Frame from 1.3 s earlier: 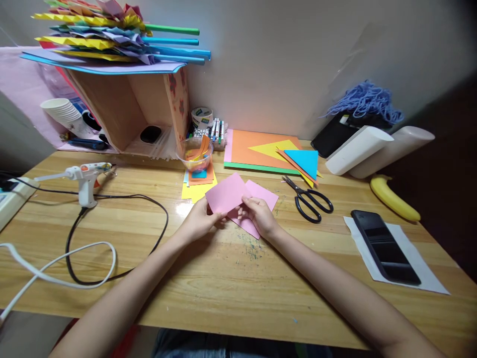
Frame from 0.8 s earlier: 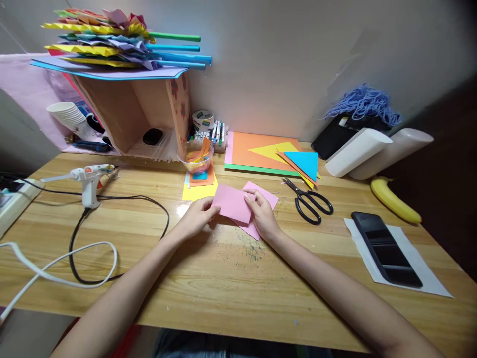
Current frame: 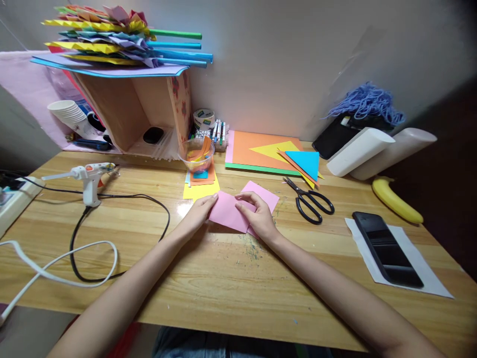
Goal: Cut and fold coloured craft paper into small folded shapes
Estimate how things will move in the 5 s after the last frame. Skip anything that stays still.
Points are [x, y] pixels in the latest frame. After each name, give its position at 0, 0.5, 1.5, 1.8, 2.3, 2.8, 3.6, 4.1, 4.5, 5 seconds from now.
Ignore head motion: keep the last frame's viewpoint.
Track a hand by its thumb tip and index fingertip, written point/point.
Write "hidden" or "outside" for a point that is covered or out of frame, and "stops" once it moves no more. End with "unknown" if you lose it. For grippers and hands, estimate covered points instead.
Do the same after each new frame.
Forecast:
left hand: [220, 195]/[225, 204] [222, 199]/[226, 208] [225, 201]/[226, 212] [226, 201]/[230, 211] [229, 208]/[232, 213] [227, 207]/[227, 217] [227, 205]/[227, 216] [225, 205]/[225, 214] [217, 200]/[217, 213] [215, 201]/[217, 213]
right hand: [238, 204]/[237, 198] [238, 205]/[238, 198] [239, 212]/[236, 210] [242, 207]/[241, 207] [241, 206]/[242, 208] [241, 206]/[241, 207] [241, 205]/[240, 205] [240, 205]/[239, 203] [241, 198]/[241, 194] [221, 216]/[222, 227]

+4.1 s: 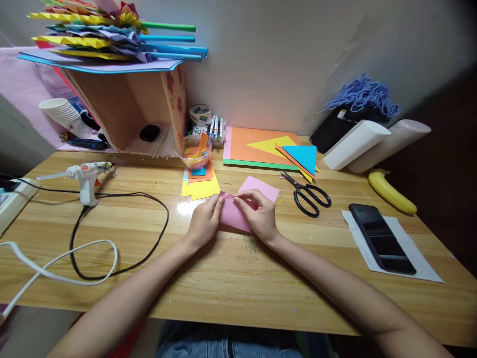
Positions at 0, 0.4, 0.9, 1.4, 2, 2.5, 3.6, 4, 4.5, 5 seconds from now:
pink paper sheet with a centre crease: [233, 214] [232, 207] [232, 203] [225, 192] [228, 195] [220, 188] [226, 190] [229, 187] [221, 188] [219, 201]
left hand: [223, 200]/[223, 210] [215, 196]/[215, 208] [213, 197]/[215, 208] [207, 191]/[210, 200] [213, 195]/[214, 203] [205, 188]/[208, 195] [227, 207]/[226, 207] [207, 194]/[206, 196] [217, 190]/[219, 196] [211, 194]/[209, 182]
right hand: [238, 200]/[237, 199] [239, 193]/[239, 189] [219, 212]/[221, 223] [234, 195]/[233, 211] [220, 212]/[221, 224] [236, 194]/[238, 202] [232, 200]/[233, 201] [234, 197]/[240, 200] [236, 195]/[229, 189] [232, 208]/[222, 189]

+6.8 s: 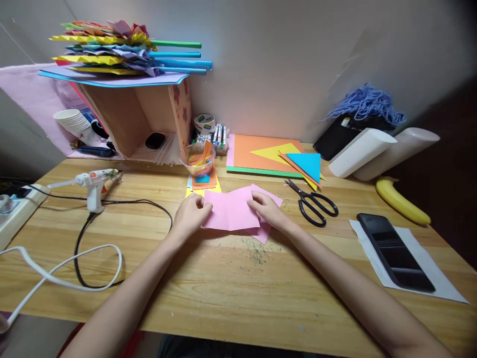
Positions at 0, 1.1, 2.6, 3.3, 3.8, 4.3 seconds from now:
pink paper sheet with a centre crease: [230, 211] [239, 221] [246, 217] [228, 216] [233, 220] [233, 220]
pink paper sheet: [267, 210] [267, 210] [267, 210] [267, 210] [265, 219] [271, 188]
left hand: [207, 205]/[202, 211] [222, 214]/[225, 209] [230, 222]/[230, 202] [217, 200]/[217, 190] [226, 215]/[222, 199] [230, 214]/[237, 204]
right hand: [248, 202]/[248, 205] [255, 208]/[270, 213] [257, 223]/[270, 226] [237, 218]/[247, 227] [268, 206]/[272, 200] [280, 172]/[272, 168]

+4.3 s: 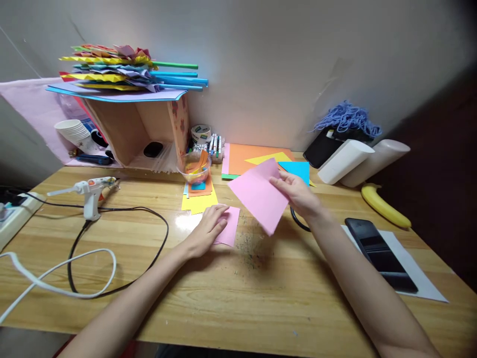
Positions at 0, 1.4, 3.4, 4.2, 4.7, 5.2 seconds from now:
pink paper sheet: [261, 194] [215, 211] [227, 218] [230, 220] stops
left hand: [225, 219]/[232, 210] [230, 227]/[234, 222] unknown
right hand: [270, 180]/[263, 176] [231, 232]/[216, 208] [234, 212]/[230, 207] stops

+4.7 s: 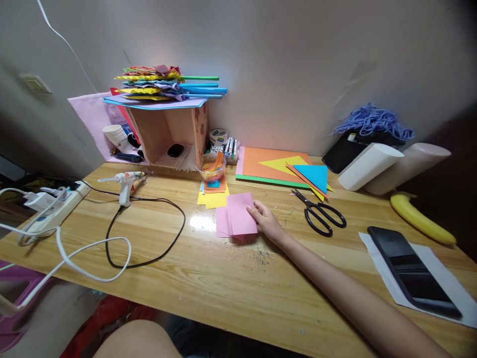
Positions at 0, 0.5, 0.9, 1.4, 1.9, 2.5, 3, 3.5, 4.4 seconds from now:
right hand: [248, 207]/[243, 204] [247, 206]/[243, 206] [251, 202]/[248, 204] [246, 208]/[246, 211] [247, 209]/[251, 223] [249, 208]/[245, 213] [248, 208]/[247, 218] [250, 207]/[253, 225] [245, 211]/[248, 219]

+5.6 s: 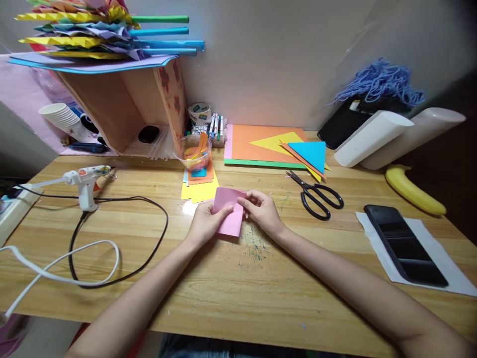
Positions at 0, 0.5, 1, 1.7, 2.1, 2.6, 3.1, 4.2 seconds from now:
pink paper sheet: [229, 211] [230, 212] [232, 213] [232, 205] [230, 202] [230, 200] [229, 199] [233, 190]
left hand: [234, 207]/[229, 214] [234, 207]/[230, 215] [231, 204]/[229, 216] [232, 205]/[234, 214] [231, 203]/[231, 214] [227, 202]/[226, 212] [226, 201]/[223, 213] [232, 206]/[229, 222]
right hand: [239, 199]/[243, 205] [242, 197]/[242, 200] [244, 193]/[245, 203] [234, 206]/[233, 203] [234, 208]/[230, 204] [233, 212]/[232, 207] [232, 216]/[231, 208] [234, 208]/[237, 216]

